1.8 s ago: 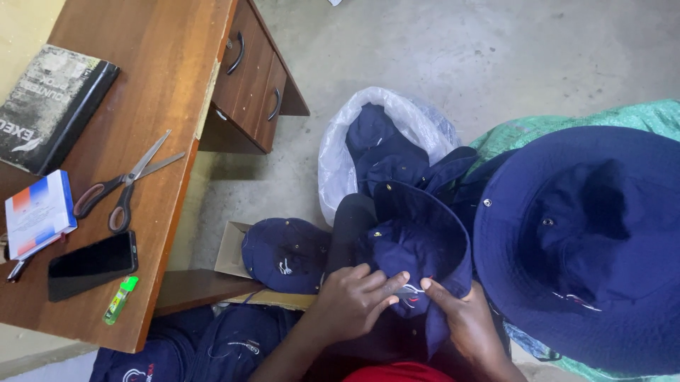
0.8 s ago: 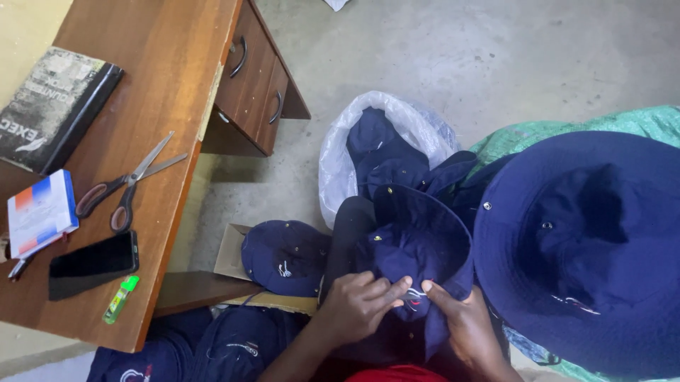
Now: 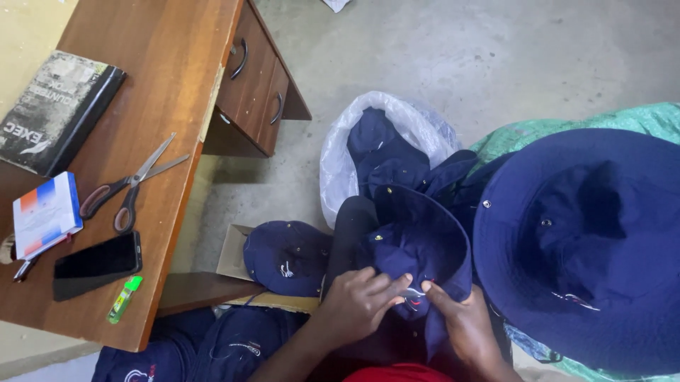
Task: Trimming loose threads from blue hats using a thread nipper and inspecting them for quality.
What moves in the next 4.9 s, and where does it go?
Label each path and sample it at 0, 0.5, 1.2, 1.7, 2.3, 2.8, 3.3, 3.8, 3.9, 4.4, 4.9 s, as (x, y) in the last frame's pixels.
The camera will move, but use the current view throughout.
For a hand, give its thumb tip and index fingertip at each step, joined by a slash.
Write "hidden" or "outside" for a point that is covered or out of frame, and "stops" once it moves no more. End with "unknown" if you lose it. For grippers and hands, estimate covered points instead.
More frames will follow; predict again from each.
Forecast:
right hand: (421, 286)/(424, 270) (418, 285)/(418, 274) (432, 274)/(418, 266) (427, 280)/(415, 271) (431, 283)/(421, 275) (437, 310)/(432, 281) (430, 286)/(416, 277) (439, 279)/(430, 274) (440, 277)/(428, 272) (455, 311)/(438, 279) (442, 312)/(438, 284)

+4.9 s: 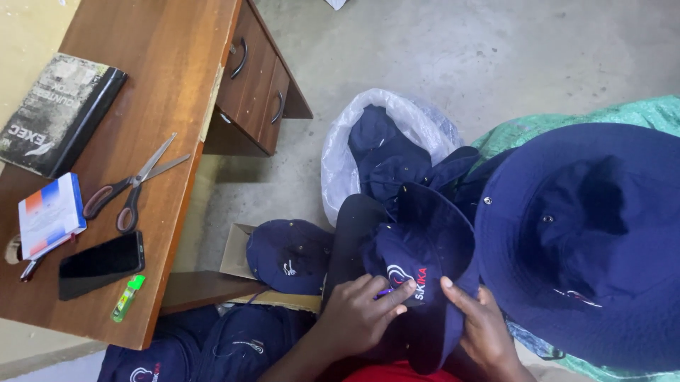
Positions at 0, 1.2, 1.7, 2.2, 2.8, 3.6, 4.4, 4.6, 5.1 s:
right hand: (444, 311)/(440, 283) (444, 282)/(425, 276) (445, 282)/(427, 276) (450, 278)/(436, 275) (449, 280)/(435, 270) (439, 285)/(424, 277) (443, 285)/(431, 276) stops

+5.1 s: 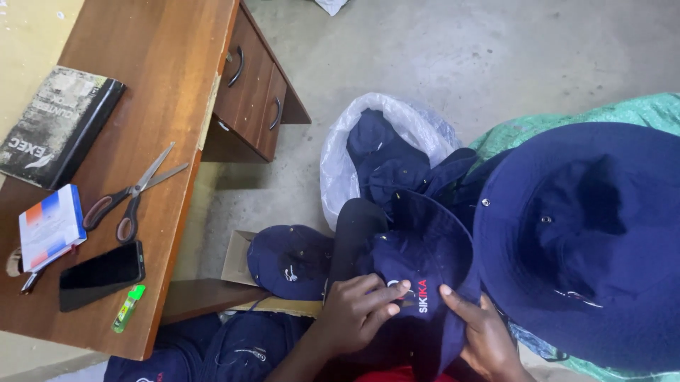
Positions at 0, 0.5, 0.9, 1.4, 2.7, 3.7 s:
navy bucket hat with SIKIKA logo: (424, 276) (425, 276) (425, 276) (423, 275) (430, 278) (588, 194)
left hand: (396, 304)/(408, 285) (399, 306)/(409, 284) (397, 304)/(409, 285) (405, 306)/(414, 285) (406, 309)/(416, 287) (390, 313)/(394, 282)
right hand: (443, 287)/(430, 278) (443, 287)/(431, 276) (444, 285)/(434, 282) (445, 288)/(440, 277) (450, 290)/(447, 274) (576, 312)/(563, 297)

